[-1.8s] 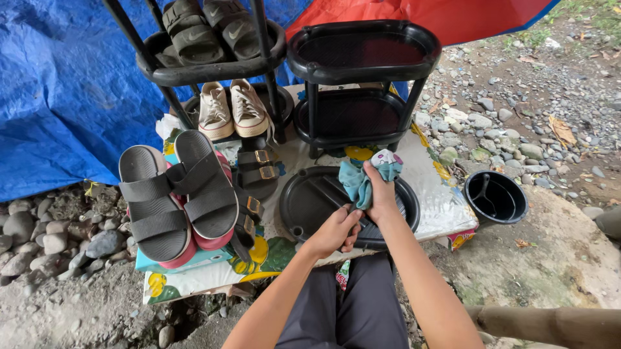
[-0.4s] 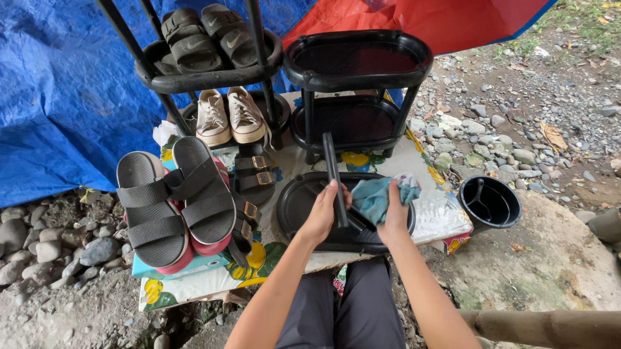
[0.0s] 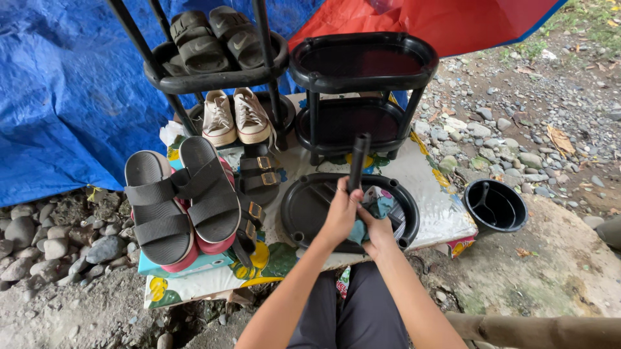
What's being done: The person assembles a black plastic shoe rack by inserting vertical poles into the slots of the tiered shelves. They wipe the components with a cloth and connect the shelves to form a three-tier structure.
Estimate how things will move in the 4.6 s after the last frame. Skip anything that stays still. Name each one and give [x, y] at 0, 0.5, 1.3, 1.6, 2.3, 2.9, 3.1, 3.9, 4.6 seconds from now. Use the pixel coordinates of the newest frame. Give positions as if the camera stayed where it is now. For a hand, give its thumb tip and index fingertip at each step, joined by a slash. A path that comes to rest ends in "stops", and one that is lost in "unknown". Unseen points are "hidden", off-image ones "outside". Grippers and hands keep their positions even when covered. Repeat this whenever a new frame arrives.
teal cleaning cloth: [376, 208] [395, 200] [432, 204] [431, 205] [442, 208] stops
black plastic pole: [355, 176] [362, 174] [313, 185] [318, 187] [347, 204] [364, 194] [363, 195] [353, 206] [354, 209]
left hand: [359, 190]/[358, 183] [370, 187]/[371, 185] [315, 191]/[319, 189] [327, 199]/[323, 190] [337, 204]/[350, 212] [330, 210]/[332, 220] [326, 206]/[328, 209] [352, 162]/[354, 160] [336, 163]/[340, 167]
right hand: [359, 207]/[360, 205] [376, 198]/[383, 197] [421, 222]/[439, 193] [428, 211]/[440, 194] [354, 205]/[346, 198] [365, 197]/[359, 193] [365, 198]/[360, 192] [351, 205]/[347, 201] [348, 211]/[349, 199]

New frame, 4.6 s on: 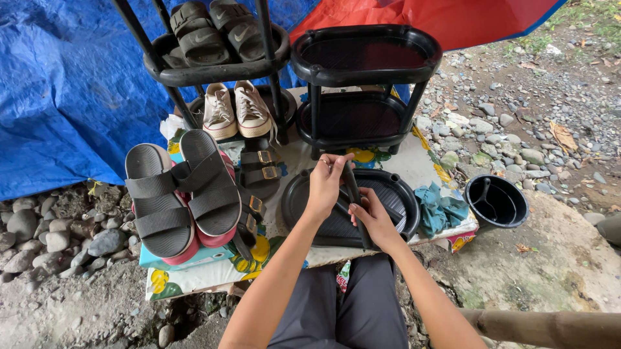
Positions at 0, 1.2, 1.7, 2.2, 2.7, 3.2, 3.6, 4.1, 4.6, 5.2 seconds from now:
black plastic pole: [356, 204] [287, 148] [284, 150] [282, 154] [284, 159] [284, 154] [283, 159] [289, 161] [298, 160] [298, 162]
left hand: [339, 157]/[343, 162] [293, 145]/[291, 139] [287, 145]/[285, 141] [283, 147]/[279, 141] [284, 152]/[282, 145] [285, 149]/[283, 143] [282, 154]/[280, 147] [288, 156]/[285, 149] [296, 154]/[295, 147] [296, 156]/[295, 149]
right hand: [351, 206]/[351, 194] [390, 141]/[406, 131] [389, 143]/[409, 144] [394, 144]/[399, 145] [404, 148]/[410, 146] [404, 145]/[409, 149] [412, 148]/[410, 150] [412, 147]/[409, 150] [407, 148]/[405, 152] [406, 151]/[404, 154]

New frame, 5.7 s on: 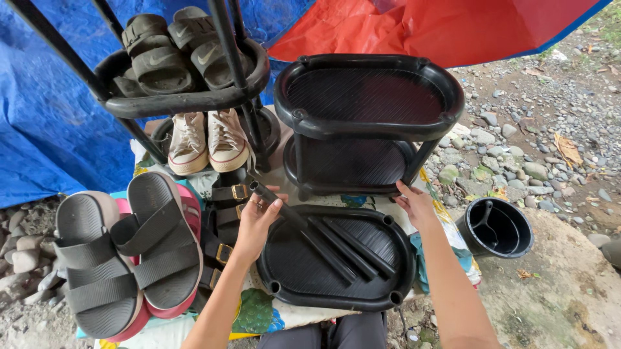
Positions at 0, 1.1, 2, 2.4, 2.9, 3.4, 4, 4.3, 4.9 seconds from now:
black plastic pole: [279, 206] [302, 222] [310, 224] [341, 208] [350, 213] [372, 145] [311, 45] [310, 48] [340, 168]
left hand: [279, 201]/[278, 190] [304, 220]/[307, 194] [290, 188]/[291, 163] [296, 136]/[314, 105] [283, 146]/[311, 111] [285, 159]/[277, 119] [278, 190]/[279, 167] [279, 191]/[279, 169] [280, 205]/[282, 184]
right hand: [400, 184]/[399, 188] [305, 262]/[304, 244] [321, 262]/[317, 246] [342, 244]/[336, 234] [351, 224]/[335, 229] [333, 183]/[336, 167] [302, 104]/[308, 89] [300, 114]/[307, 95] [345, 223]/[345, 205]

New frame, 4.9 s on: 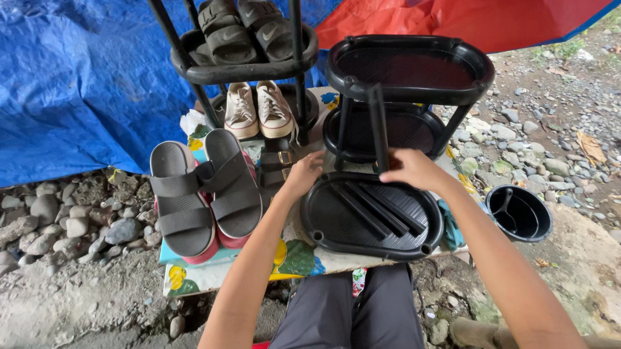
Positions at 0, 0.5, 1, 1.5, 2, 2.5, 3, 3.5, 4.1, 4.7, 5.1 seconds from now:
black plastic pole: [379, 131] [362, 173] [334, 178] [333, 182] [329, 182] [336, 155] [340, 139] [344, 141] [348, 143] [342, 153] [344, 152]
empty two-tier black plastic rack: [400, 102] [400, 102] [400, 102] [399, 100] [400, 97] [430, 60] [458, 4] [445, 12] [438, 33] [431, 53] [433, 50]
left hand: [320, 169]/[321, 151] [361, 161]/[360, 158] [343, 181]/[338, 166] [337, 184]/[330, 170] [335, 182]/[329, 168] [340, 156]/[334, 142] [346, 136]/[343, 124] [350, 134]/[346, 121] [353, 134]/[349, 126] [346, 146]/[340, 131] [328, 102]/[328, 106]
right hand: [383, 179]/[381, 165] [373, 212]/[375, 198] [429, 158]/[447, 156] [412, 153]/[420, 160] [412, 152]/[427, 157] [443, 129]/[441, 134] [475, 80]/[470, 82] [470, 85]/[463, 88] [458, 101]/[455, 102] [444, 124]/[451, 130] [445, 121]/[455, 127]

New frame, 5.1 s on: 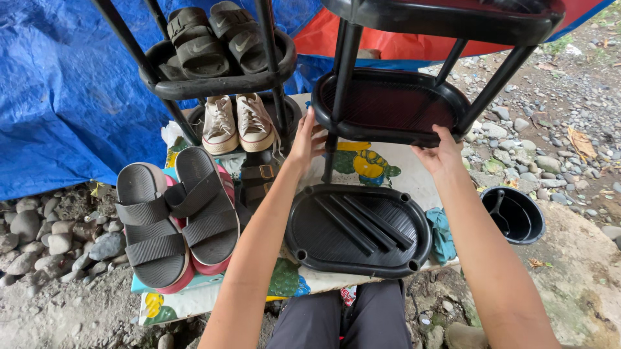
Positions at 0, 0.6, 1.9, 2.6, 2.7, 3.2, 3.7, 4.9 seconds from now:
black plastic pole: [329, 163] [330, 161] [327, 141] [332, 145] [332, 147] [330, 160] [325, 162] [330, 154]
empty two-tier black plastic rack: [414, 58] [417, 48] [442, 29] [433, 29] [431, 33] [421, 48] [414, 51] [419, 46]
left hand: [309, 113]/[311, 115] [333, 154]/[328, 135] [303, 153]/[315, 152] [322, 145]/[330, 143] [322, 147]/[330, 146] [308, 139]/[314, 144] [325, 104]/[322, 117] [343, 146]/[336, 141]
right hand: [434, 128]/[444, 133] [439, 119]/[455, 123] [470, 107]/[461, 108] [455, 106]/[451, 110] [451, 107]/[447, 111] [443, 116]/[444, 122] [438, 121]/[437, 129] [441, 118]/[444, 128]

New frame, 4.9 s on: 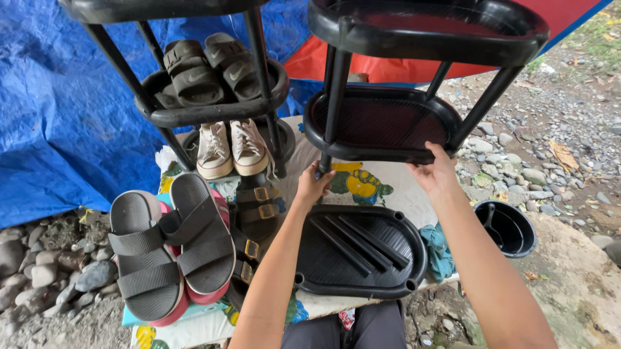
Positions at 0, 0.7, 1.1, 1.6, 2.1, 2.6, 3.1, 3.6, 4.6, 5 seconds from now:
black plastic pole: [322, 180] [324, 180] [323, 183] [322, 184] [322, 183] [318, 180] [311, 215] [303, 254] stops
empty two-tier black plastic rack: [403, 78] [406, 78] [406, 81] [402, 80] [401, 75] [400, 71] [397, 107] [387, 136] stops
left hand: [334, 173]/[328, 168] [334, 177]/[330, 173] [310, 138]/[312, 143] [317, 131]/[323, 151] [316, 128]/[319, 148] [314, 117]/[324, 144] [304, 145]/[320, 163] [291, 182]/[314, 196] [293, 197]/[314, 214] [271, 201]/[301, 206]
right hand: [428, 144]/[431, 152] [429, 148]/[442, 154] [430, 147]/[440, 152] [427, 144]/[439, 149] [427, 142]/[443, 143] [438, 130]/[445, 129] [451, 150]/[443, 154] [444, 181]/[439, 180] [440, 186]/[430, 185] [435, 187]/[426, 186]

